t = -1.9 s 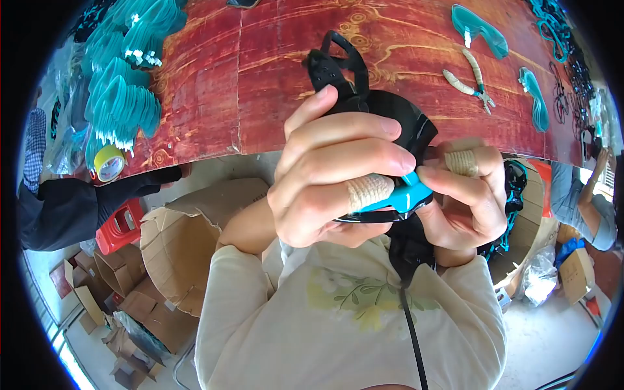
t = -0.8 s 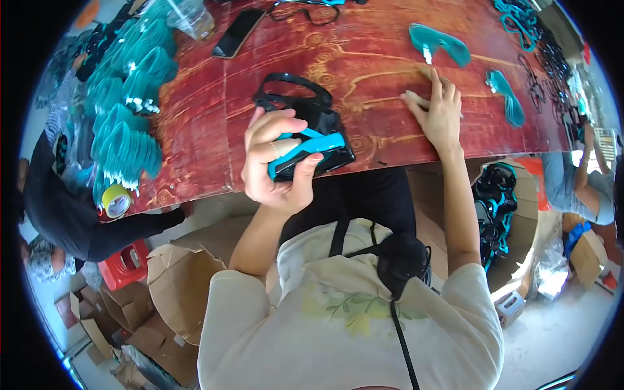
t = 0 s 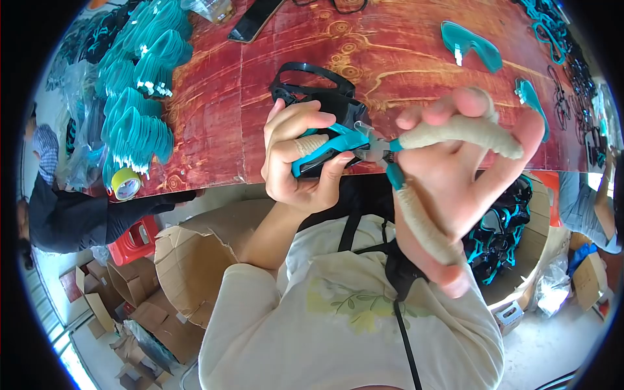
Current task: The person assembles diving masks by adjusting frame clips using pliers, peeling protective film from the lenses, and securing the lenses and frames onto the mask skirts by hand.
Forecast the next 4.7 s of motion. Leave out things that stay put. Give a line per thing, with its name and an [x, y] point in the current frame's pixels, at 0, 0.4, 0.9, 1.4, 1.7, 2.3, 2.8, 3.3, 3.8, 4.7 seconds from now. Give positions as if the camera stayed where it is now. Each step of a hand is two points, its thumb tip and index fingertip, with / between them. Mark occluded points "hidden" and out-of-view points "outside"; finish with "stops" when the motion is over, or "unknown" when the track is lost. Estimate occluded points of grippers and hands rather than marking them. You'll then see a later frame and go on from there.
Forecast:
black and teal diving mask: [327, 132] [323, 128] [321, 123] [321, 124] [309, 124] [318, 129] [328, 134] [327, 137] [329, 138] [336, 140]
pliers with wrapped handles: [414, 166] [421, 131] [416, 120] [404, 107] [418, 74] [439, 102] [439, 102] [439, 102] [439, 102] [436, 109]
left hand: [357, 149]/[323, 140] [356, 142]/[322, 133] [359, 138]/[325, 123] [335, 123]/[311, 114] [268, 92]/[268, 97] [254, 129]/[258, 125] [320, 130]/[328, 101] [318, 134]/[324, 116] [324, 133]/[329, 116] [334, 129]/[333, 119]
right hand: [457, 314]/[539, 112] [523, 224]/[511, 67] [533, 197]/[493, 41] [522, 158]/[484, 27] [546, 140]/[491, 0] [372, 121]/[393, 77] [345, 133]/[345, 105] [334, 137]/[336, 114] [345, 128]/[342, 114] [479, 90]/[443, 66]

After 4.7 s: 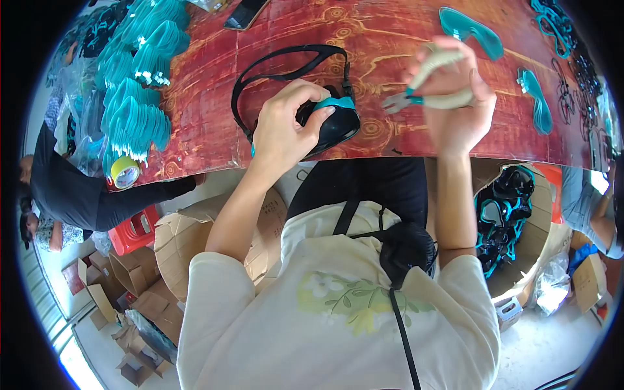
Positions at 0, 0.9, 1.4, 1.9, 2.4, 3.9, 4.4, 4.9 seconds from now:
black and teal diving mask: [327, 122] [324, 122] [277, 135] [239, 83] [330, 77] [288, 69] [302, 105] [306, 105]
pliers with wrapped handles: [427, 88] [351, 79] [393, 84] [426, 90] stops
left hand: [325, 111]/[323, 101] [324, 106]/[319, 100] [229, 111]/[265, 59] [238, 117]/[239, 93] [310, 110]/[309, 104] [309, 80]/[303, 60] [323, 114]/[328, 83] [314, 93]/[310, 79]
right hand: [471, 68]/[433, 45] [399, 62]/[357, 17] [391, 92]/[408, 47] [288, 81]/[292, 51] [357, 88]/[370, 66] [324, 65]/[334, 59] [335, 95]/[335, 87] [339, 99]/[340, 86]

